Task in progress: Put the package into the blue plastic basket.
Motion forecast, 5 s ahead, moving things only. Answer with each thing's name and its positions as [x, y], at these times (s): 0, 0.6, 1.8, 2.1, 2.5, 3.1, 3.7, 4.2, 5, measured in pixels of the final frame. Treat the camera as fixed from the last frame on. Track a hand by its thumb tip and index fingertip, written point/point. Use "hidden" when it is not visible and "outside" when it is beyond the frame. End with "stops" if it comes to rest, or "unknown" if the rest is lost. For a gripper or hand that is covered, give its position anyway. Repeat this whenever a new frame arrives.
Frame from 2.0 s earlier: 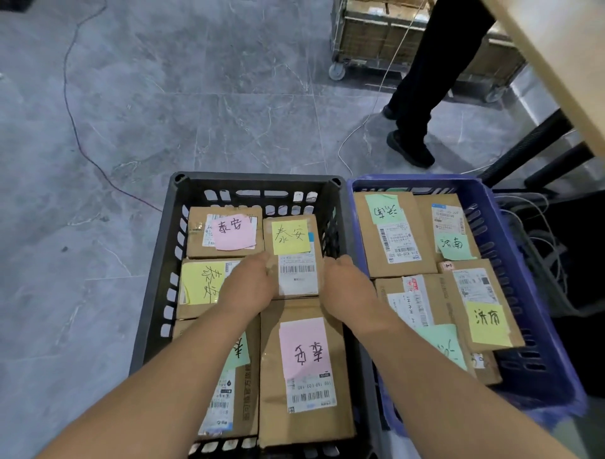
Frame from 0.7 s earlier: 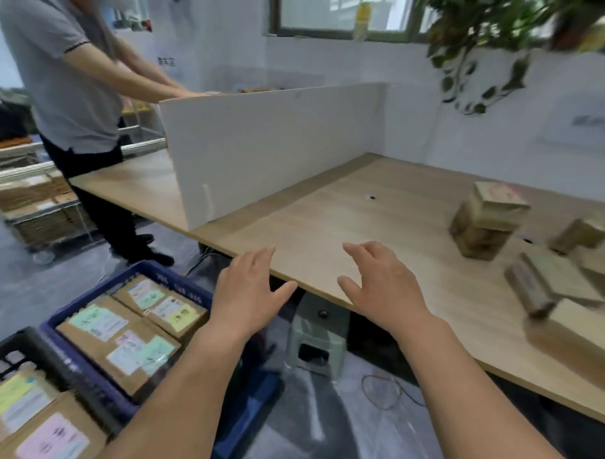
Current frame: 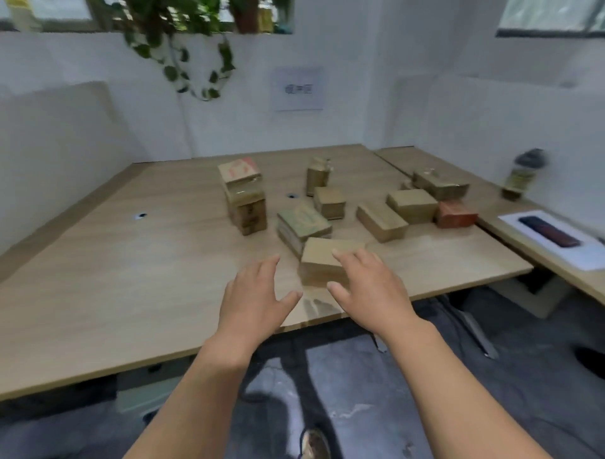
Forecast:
brown cardboard box with pink note: [329, 260] [337, 260] [341, 225] [339, 219] [327, 219] [264, 232] [75, 352] outside outside
left hand: [301, 281]/[278, 245] [328, 243]/[309, 226] [330, 197]/[315, 210] [330, 205]/[319, 202] [319, 210]/[289, 197] [303, 242]/[253, 241] [103, 386]/[15, 394] outside outside
right hand: [328, 275]/[332, 241] [366, 233]/[366, 218] [362, 195]/[358, 201] [360, 193]/[360, 195] [361, 199]/[344, 197] [311, 218]/[290, 233] [125, 355]/[86, 335] outside outside

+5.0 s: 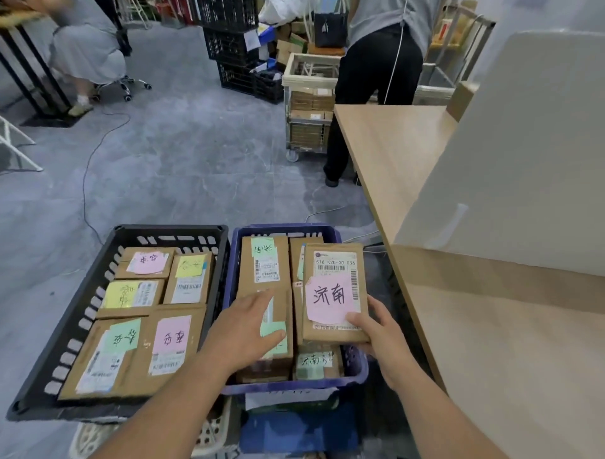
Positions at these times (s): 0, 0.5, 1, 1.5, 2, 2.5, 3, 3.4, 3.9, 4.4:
brown cardboard box with pink note: [334, 292] [289, 272] [256, 248] stops
left hand: [286, 326]/[274, 279] [259, 282]/[253, 258] [246, 259]/[242, 242] [246, 258]/[235, 232] [297, 294]/[295, 263] [467, 458]/[457, 382] unknown
right hand: [347, 319]/[356, 295] [294, 280]/[303, 267] [258, 250]/[263, 246] [277, 261]/[287, 253] [324, 300]/[336, 288] outside unknown

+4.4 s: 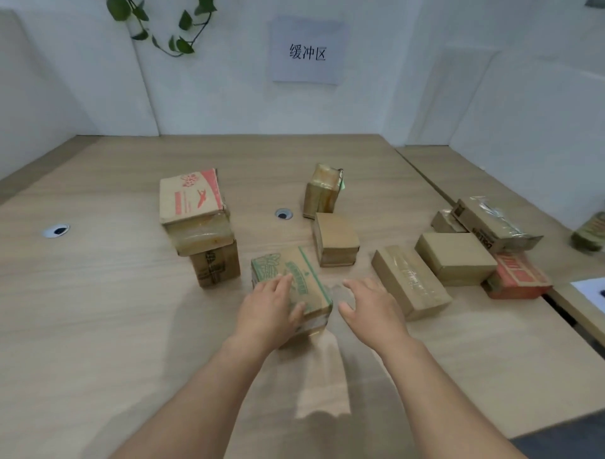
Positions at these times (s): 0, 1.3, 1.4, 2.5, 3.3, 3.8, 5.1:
green-printed cardboard box with yellow note: [292, 287] [234, 317] [231, 317] [98, 397] hidden hidden outside
left hand: [305, 296]/[290, 264] [230, 304]/[223, 322] [238, 316]/[223, 320] outside unknown
right hand: [342, 296]/[343, 275] [258, 317]/[257, 317] [260, 321]/[254, 312] [185, 409]/[142, 354] unknown

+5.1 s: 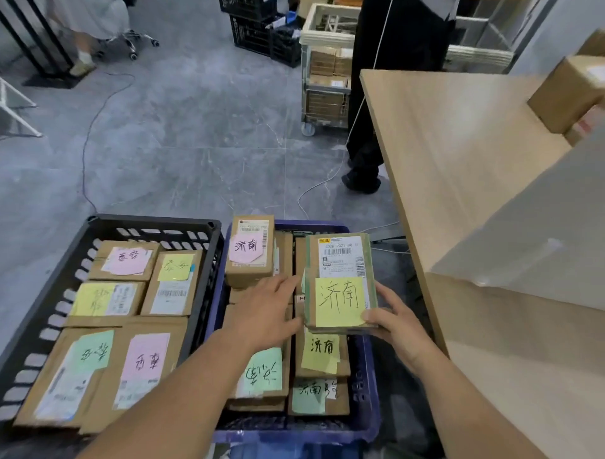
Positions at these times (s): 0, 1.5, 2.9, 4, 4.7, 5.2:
green-printed cardboard box with yellow note: [340, 282] [320, 251] [326, 249] stops
left hand: [304, 314]/[300, 267] [271, 277]/[272, 248] [272, 260]/[260, 233] outside unknown
right hand: [360, 316]/[365, 282] [333, 268]/[343, 247] [338, 272]/[340, 244] unknown

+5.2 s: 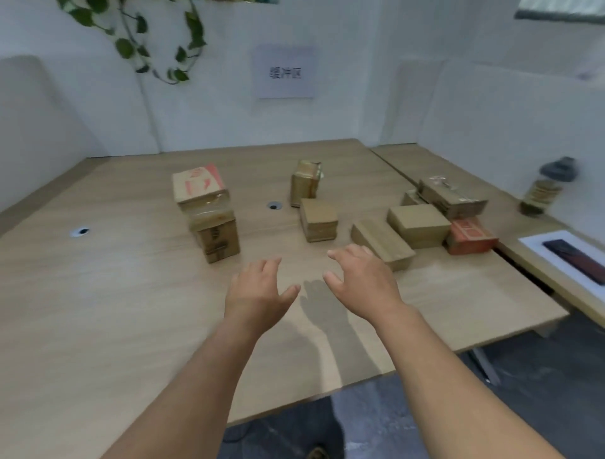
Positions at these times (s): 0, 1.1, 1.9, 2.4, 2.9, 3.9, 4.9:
taped cardboard box with green note: [305, 183] [305, 183] [294, 169] [282, 175] [288, 179] [234, 256] hidden
left hand: [298, 277]/[279, 248] [319, 185]/[300, 171] [301, 151]/[273, 151] [279, 173]/[256, 182] [283, 198]/[272, 192] [228, 316]/[174, 307] unknown
right hand: [326, 267]/[327, 245] [341, 192]/[339, 187] [311, 172]/[304, 162] [298, 187]/[292, 182] [309, 197]/[295, 180] [274, 263]/[238, 241] outside

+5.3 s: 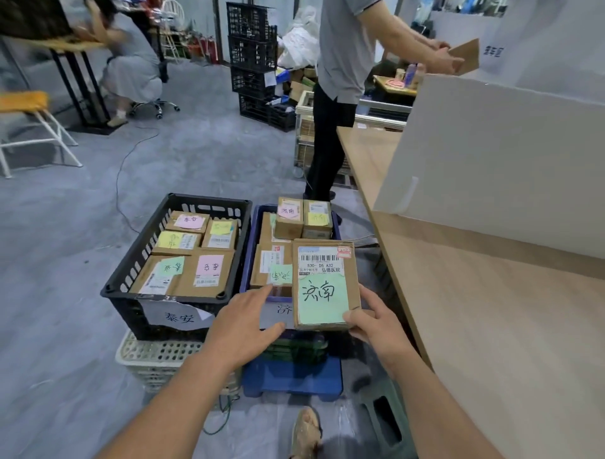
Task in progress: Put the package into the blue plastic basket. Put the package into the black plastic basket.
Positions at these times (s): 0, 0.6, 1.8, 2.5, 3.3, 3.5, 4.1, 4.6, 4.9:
taped cardboard box with green note: [325, 285] [321, 226] [268, 224] [270, 197] hidden hidden hidden hidden hidden
left hand: [286, 317]/[272, 275] [294, 251]/[286, 228] [259, 241]/[254, 227] [294, 199]/[291, 180] [544, 338]/[542, 287] outside unknown
right hand: [343, 317]/[349, 283] [330, 253]/[333, 236] [275, 241]/[278, 233] [321, 209]/[336, 196] outside outside unknown

